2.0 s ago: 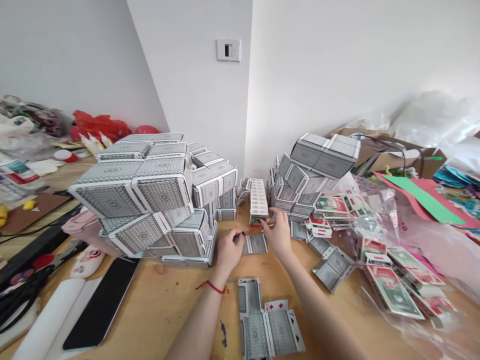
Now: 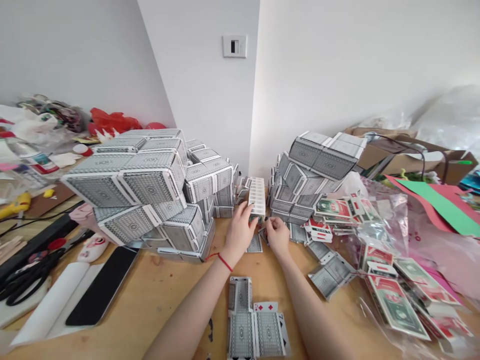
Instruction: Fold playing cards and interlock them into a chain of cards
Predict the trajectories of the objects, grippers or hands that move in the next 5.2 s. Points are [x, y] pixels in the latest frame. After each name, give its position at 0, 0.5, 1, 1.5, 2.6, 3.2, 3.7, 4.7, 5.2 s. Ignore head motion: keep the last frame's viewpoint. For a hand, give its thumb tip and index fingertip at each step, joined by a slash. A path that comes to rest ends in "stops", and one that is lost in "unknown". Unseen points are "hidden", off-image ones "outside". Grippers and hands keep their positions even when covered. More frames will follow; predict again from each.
long pack of boxed card decks: [257, 197] [257, 196] [257, 197] [258, 197] [260, 191] [260, 185] [258, 211] [256, 206] [252, 213]
left hand: [255, 219]/[256, 206] [264, 213]/[252, 200] [265, 214]/[252, 204] [263, 214]/[254, 204] [258, 202]/[259, 202] [261, 198]/[262, 198] [264, 198]/[267, 193] [262, 199]/[268, 189] [261, 192]/[264, 189]

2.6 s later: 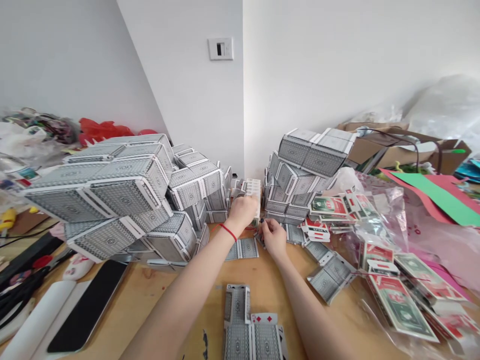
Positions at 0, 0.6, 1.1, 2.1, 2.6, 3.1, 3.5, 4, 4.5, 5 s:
long pack of boxed card decks: [254, 193] [254, 186] [253, 213] [252, 208] [248, 216] [249, 215] [249, 217] [249, 216] [249, 214] [251, 202]
left hand: [251, 204]/[253, 204] [255, 201]/[255, 201] [257, 200]/[261, 195] [256, 201]/[262, 190] [255, 194]/[258, 190] [256, 206]/[257, 205] [252, 204]/[255, 199] [254, 200]/[257, 193] [251, 195]/[260, 191] [254, 212]/[252, 213]

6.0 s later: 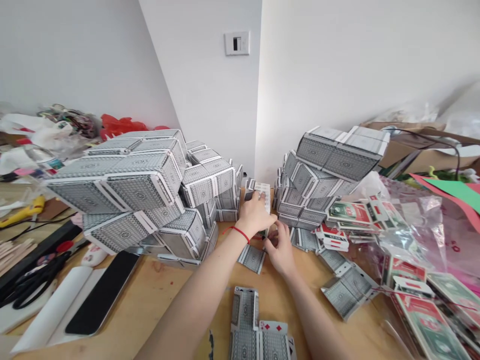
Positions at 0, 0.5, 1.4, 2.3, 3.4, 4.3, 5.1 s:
long pack of boxed card decks: [263, 195] [264, 195] [263, 200] [261, 216] stops
left hand: [273, 216]/[265, 196] [276, 207]/[267, 195] [275, 211]/[268, 196] [273, 211]/[271, 187] [274, 204]/[269, 191] stops

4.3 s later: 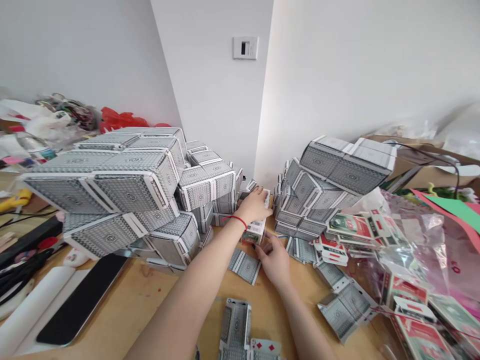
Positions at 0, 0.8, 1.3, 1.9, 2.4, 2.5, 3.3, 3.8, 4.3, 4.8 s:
long pack of boxed card decks: [257, 225] [256, 223] [257, 222] [257, 220] [257, 221] [257, 220] [258, 206] [261, 204] [259, 201] [261, 205]
left hand: [270, 210]/[268, 194] [272, 208]/[268, 197] [272, 206]/[267, 196] [265, 194]/[266, 196] [267, 191]/[268, 193] [267, 190]/[268, 193] [261, 226]/[252, 209] [254, 218]/[258, 211] [250, 223]/[256, 217] [241, 231]/[244, 221]
right hand: [259, 247]/[262, 232] [259, 246]/[263, 233] [259, 246]/[263, 233] [259, 246]/[263, 233] [260, 246]/[262, 232] [260, 246]/[262, 233] [268, 239]/[278, 230] [267, 240]/[270, 223] [267, 243]/[264, 228] [270, 241]/[270, 239]

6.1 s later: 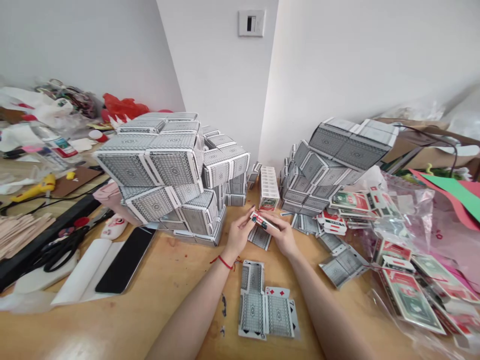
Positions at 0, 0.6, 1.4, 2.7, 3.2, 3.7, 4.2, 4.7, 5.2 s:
red and green card deck box: [265, 222] [262, 222] [262, 221] [263, 220] [265, 218] [266, 218] [266, 218] [267, 217] [278, 216]
left hand: [256, 221]/[257, 210] [252, 219]/[255, 208] [252, 218]/[254, 207] [252, 220]/[253, 208] [252, 220]/[252, 211] [256, 217]/[253, 214] [253, 216]/[250, 216] [253, 216]/[252, 216] [245, 213]/[243, 213]
right hand: [265, 227]/[261, 215] [259, 231]/[257, 215] [259, 229]/[258, 214] [260, 228]/[259, 215] [261, 226]/[260, 213] [262, 226]/[262, 212] [263, 225]/[263, 212] [264, 223]/[266, 210] [291, 212]/[278, 216]

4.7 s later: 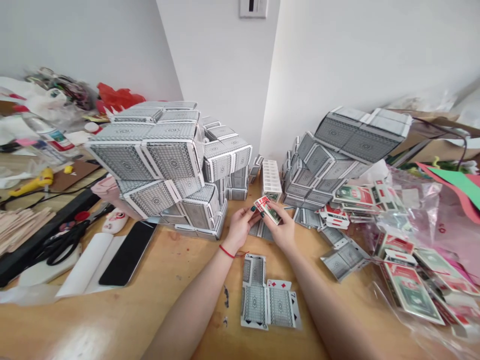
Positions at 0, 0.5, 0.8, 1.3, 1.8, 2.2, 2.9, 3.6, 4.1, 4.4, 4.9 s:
red and green card deck box: [269, 211] [280, 210] [278, 208] [273, 211] [274, 209] [274, 217] [272, 217] [271, 219] [278, 213] stops
left hand: [255, 210]/[254, 210] [247, 207]/[245, 207] [252, 209]/[250, 207] [261, 218]/[263, 218] [255, 214]/[259, 211] [249, 208]/[251, 201] [250, 208]/[241, 193] [243, 204]/[242, 206] unknown
right hand: [266, 217]/[268, 204] [294, 206]/[280, 210] [287, 205]/[278, 211] [280, 207]/[274, 219] [282, 205]/[275, 211] [277, 210]/[274, 218] [272, 218]/[275, 222] [274, 221]/[275, 224] [279, 215]/[280, 218] stops

